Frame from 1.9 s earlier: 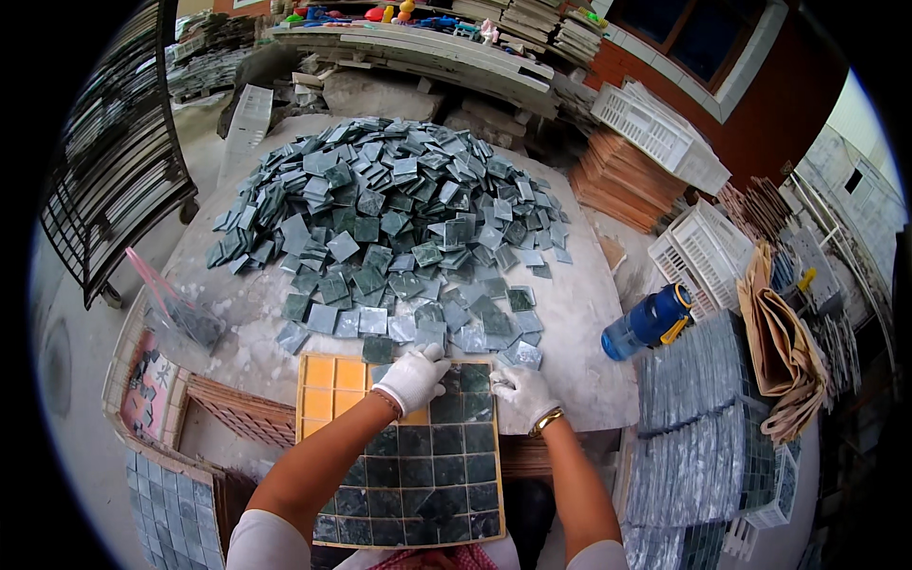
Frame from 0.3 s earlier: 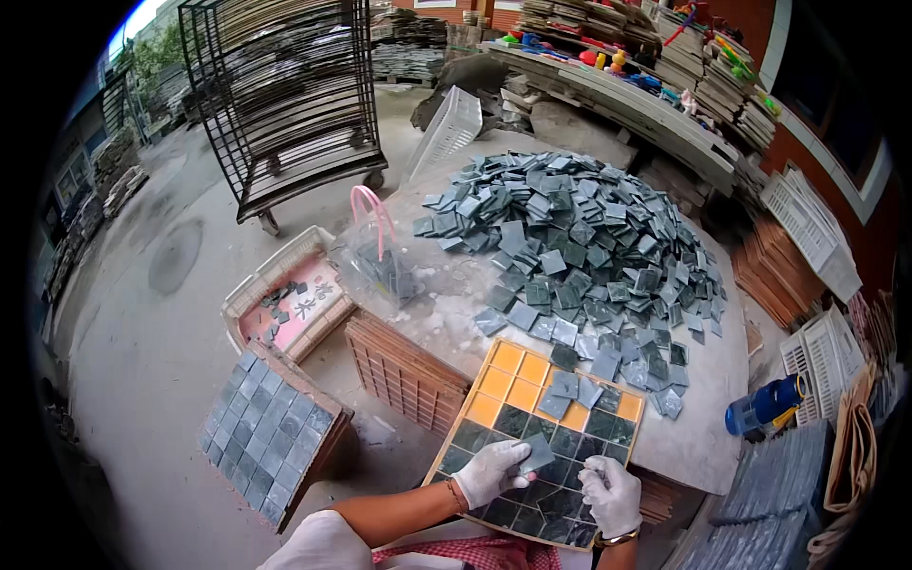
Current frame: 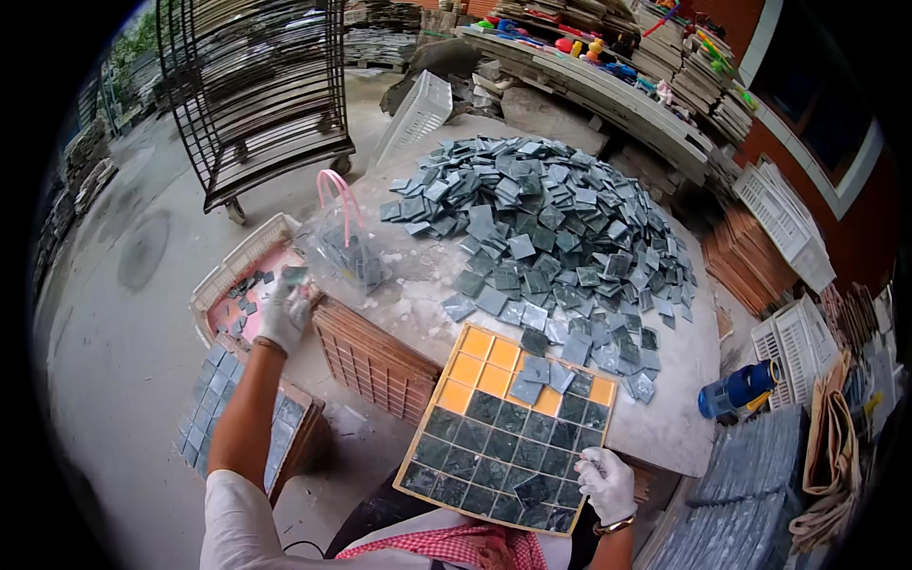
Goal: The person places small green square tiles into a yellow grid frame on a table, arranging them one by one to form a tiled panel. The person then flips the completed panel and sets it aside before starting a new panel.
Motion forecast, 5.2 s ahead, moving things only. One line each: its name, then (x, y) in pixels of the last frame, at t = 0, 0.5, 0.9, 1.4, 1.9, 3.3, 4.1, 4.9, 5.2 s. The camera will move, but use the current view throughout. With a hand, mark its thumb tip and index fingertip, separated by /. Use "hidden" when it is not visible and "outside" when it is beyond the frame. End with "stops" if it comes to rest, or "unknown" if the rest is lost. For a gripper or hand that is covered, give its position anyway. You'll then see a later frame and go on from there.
green square tile with gray back: (560, 378) (562, 376) (587, 370) (601, 386) hidden (602, 387) (602, 387) hidden hidden
green square tile with gray back: (536, 370) (536, 370) (547, 364) (553, 370) (560, 366) (554, 372) (554, 372) hidden hidden
green square tile with gray back: (526, 389) (526, 389) (538, 384) (552, 378) (556, 366) (551, 394) hidden hidden hidden
left hand: (288, 282)/(301, 289) (418, 385)/(420, 378) (540, 387)/(538, 365) (538, 397)/(535, 360) (552, 389)/(550, 368) (530, 417)/(535, 397) (533, 453)/(547, 408) (495, 511)/(508, 475) (498, 509)/(510, 475)
right hand: (580, 462)/(580, 456) (555, 402)/(568, 381) (594, 375)/(594, 363) (595, 388)/(597, 374) (556, 385)/(560, 358) (579, 415)/(584, 398) (575, 469)/(580, 456) (540, 363)/(541, 329) (538, 361)/(541, 328)

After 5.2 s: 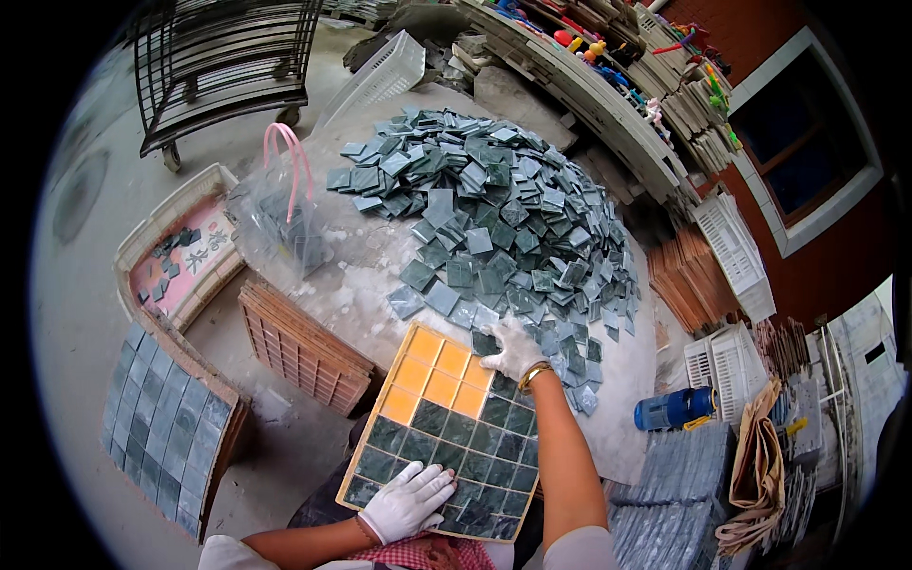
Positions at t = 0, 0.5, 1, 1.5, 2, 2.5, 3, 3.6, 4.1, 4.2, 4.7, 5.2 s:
dark green square tile: (484, 343) (472, 390) (469, 398) stops
pale gray-green square tile: (442, 298) (442, 298) (442, 298) (424, 352) (405, 410) (402, 399) hidden hidden (330, 359) (231, 292) hidden hidden
green square tile: hidden hidden (488, 321) (485, 321) (462, 350) (441, 386) (442, 390) (445, 384) hidden hidden hidden hidden
green square tile: hidden hidden hidden hidden hidden hidden hidden hidden (461, 316) (461, 316) (466, 313) (462, 376)
left hand: (442, 519)/(454, 485) (441, 519)/(455, 487) (432, 457)/(436, 432) (431, 314)/(444, 295) (399, 426)/(414, 391) (404, 388)/(399, 380) (396, 414)/(405, 397) (404, 427)/(405, 400) (315, 349)/(319, 347) (227, 299)/(232, 298) (400, 312)/(391, 290) (422, 309)/(419, 276)
right hand: (483, 365)/(489, 330) (471, 407)/(477, 386) (463, 411)/(469, 384) (484, 334)/(492, 306) (478, 346)/(471, 329) (444, 390)/(450, 373) (475, 387)/(475, 374) (438, 394)/(454, 370) (471, 424)/(468, 405) (479, 421)/(475, 408) (463, 331)/(472, 304) (468, 369)/(463, 361)

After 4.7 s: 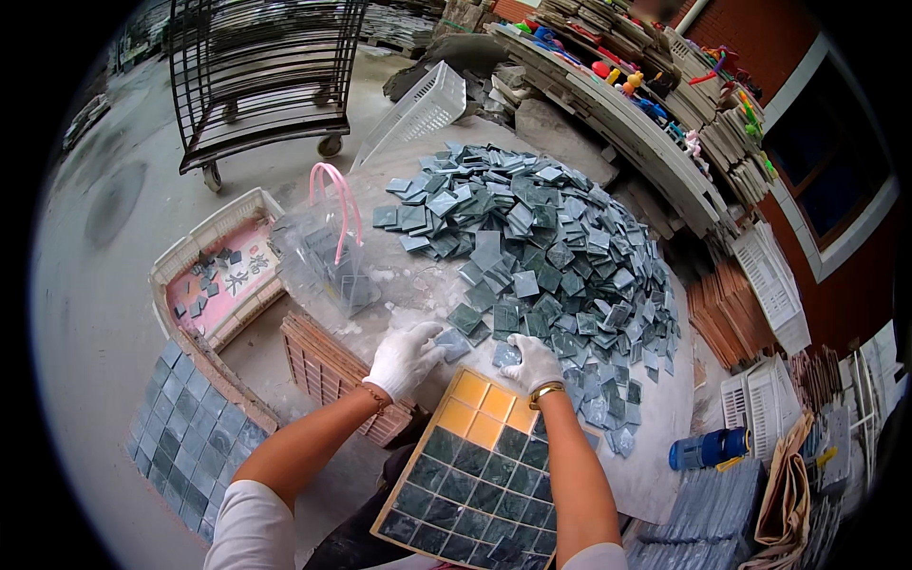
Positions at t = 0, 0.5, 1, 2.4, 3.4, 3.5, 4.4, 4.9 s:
green square tile: (506, 355) (501, 418) (482, 429) stops
green square tile: (465, 319) (471, 331) (451, 410) stops
green square tile: hidden (519, 365) (519, 365) (474, 376) (467, 387) stops
left hand: (440, 352)/(431, 330) (461, 348)/(460, 315) (433, 424)/(450, 392) (428, 414)/(437, 389) (448, 427)/(459, 403) (447, 427)/(459, 403) (448, 424)/(458, 403) (444, 418)/(455, 397)
right hand: (501, 369)/(511, 342) (506, 408)/(502, 400) (479, 436)/(487, 415) (476, 371)/(475, 358) (497, 330)/(514, 325) (499, 331)/(514, 327) (487, 404)/(501, 365) (491, 408)/(502, 376)

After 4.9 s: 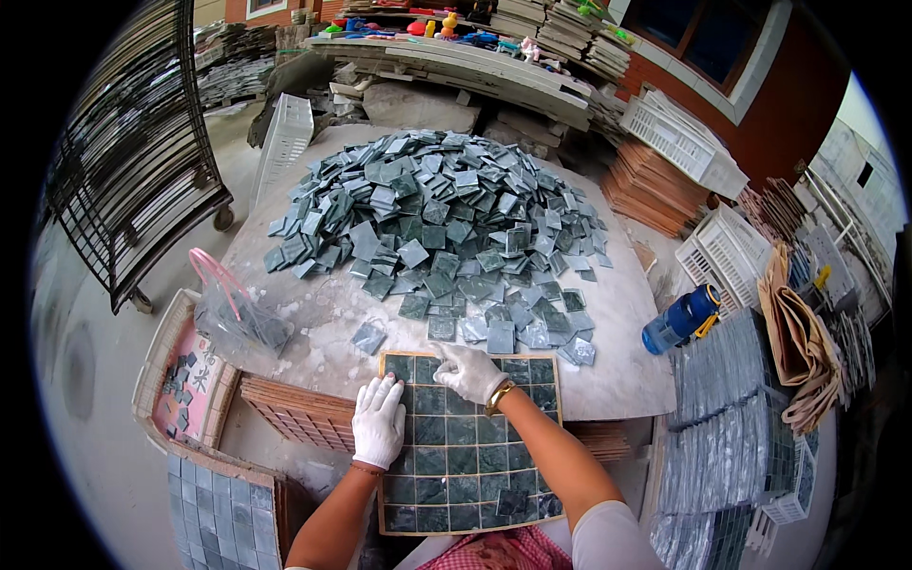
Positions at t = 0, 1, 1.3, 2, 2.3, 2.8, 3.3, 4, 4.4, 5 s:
dark green square tile: (512, 503) (508, 469) (460, 363) (459, 370) stops
dark green square tile: hidden hidden hidden hidden (428, 435) hidden hidden (423, 428) (432, 423) (518, 434)
left hand: (399, 407)/(399, 384) (438, 452)/(420, 412) (449, 485)/(429, 446) (454, 536)/(443, 502) (456, 538)/(445, 505) (428, 531)/(432, 516) (433, 417)/(405, 380) (401, 525)/(388, 497) (392, 511)/(388, 497) (456, 490)/(452, 477)
right hand: (437, 378)/(435, 345) (497, 485)/(506, 452) (457, 380)/(467, 348) (426, 381)/(432, 349) (458, 363)/(465, 336) (378, 467)/(372, 422) (509, 450)/(536, 417) (429, 430)/(429, 422) (429, 427)/(431, 409) (527, 427)/(528, 420)

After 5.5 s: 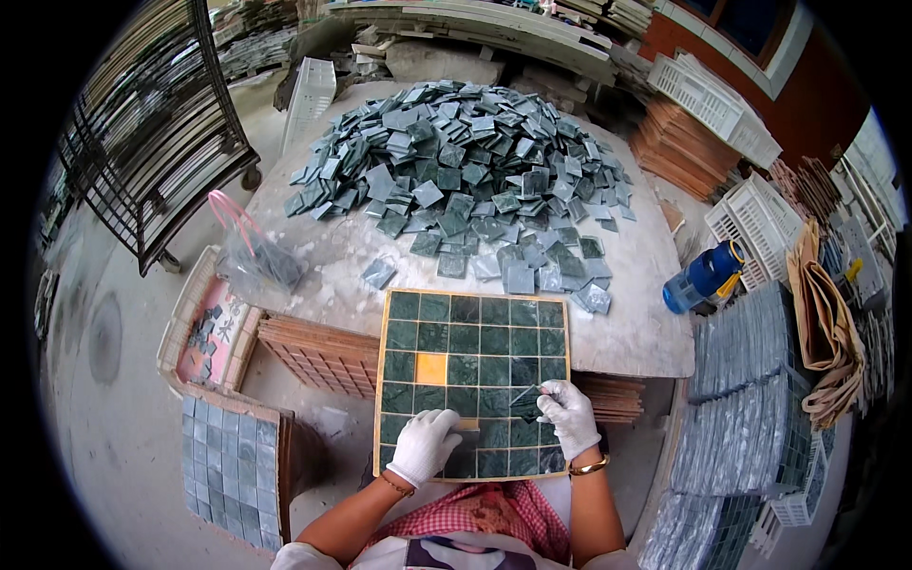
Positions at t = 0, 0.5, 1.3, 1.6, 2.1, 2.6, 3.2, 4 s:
dark green square tile: (529, 405) (462, 431) stops
dark green square tile: (463, 429) (401, 372) (423, 370) (431, 369) stops
left hand: (457, 438)/(452, 427) (391, 379)/(386, 373) (444, 395)/(428, 346) (426, 405)/(424, 364) (396, 411)/(367, 373) (388, 405)/(365, 376) (447, 404)/(431, 357) (406, 444)/(372, 406)
right hand: (539, 397)/(539, 388) (464, 426)/(463, 416) (508, 450)/(513, 435) (419, 490)/(431, 438) (478, 345)/(503, 306) (385, 340)/(399, 296) (516, 414)/(546, 379) (433, 477)/(459, 432)

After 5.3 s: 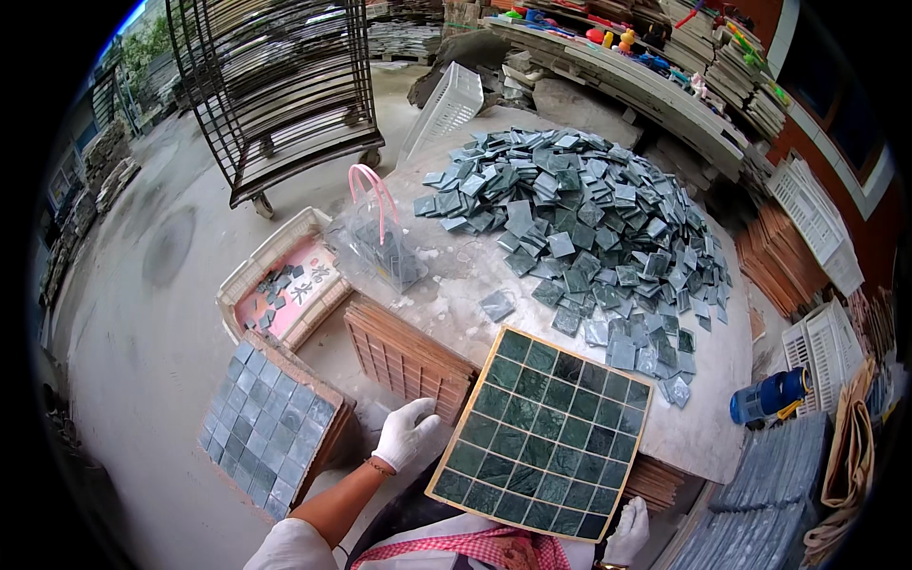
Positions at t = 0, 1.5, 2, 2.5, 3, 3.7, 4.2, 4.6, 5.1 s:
yellow grid frame: (546, 435) (546, 435) (546, 435) (546, 435) hidden hidden hidden (560, 458) (537, 442)
orange-brown backing board: (403, 368) (380, 392) (328, 356) (434, 405) (542, 450) (546, 439) (531, 458) (523, 526) hidden
left hand: (436, 419)/(432, 403) (401, 409)/(405, 406) (278, 373)/(292, 363) (268, 440)/(271, 378) (433, 451)/(423, 451) (452, 403)/(455, 403) (459, 416)/(463, 415) (458, 384)/(471, 369) (450, 408)/(471, 396)
right hand: (634, 507)/(638, 500) (634, 519)/(638, 511) (572, 465)/(571, 452) (565, 454)/(527, 439) (601, 498)/(590, 512) (623, 466)/(623, 488) (592, 479)/(584, 474) (650, 473)/(654, 451) (610, 461)/(612, 452)

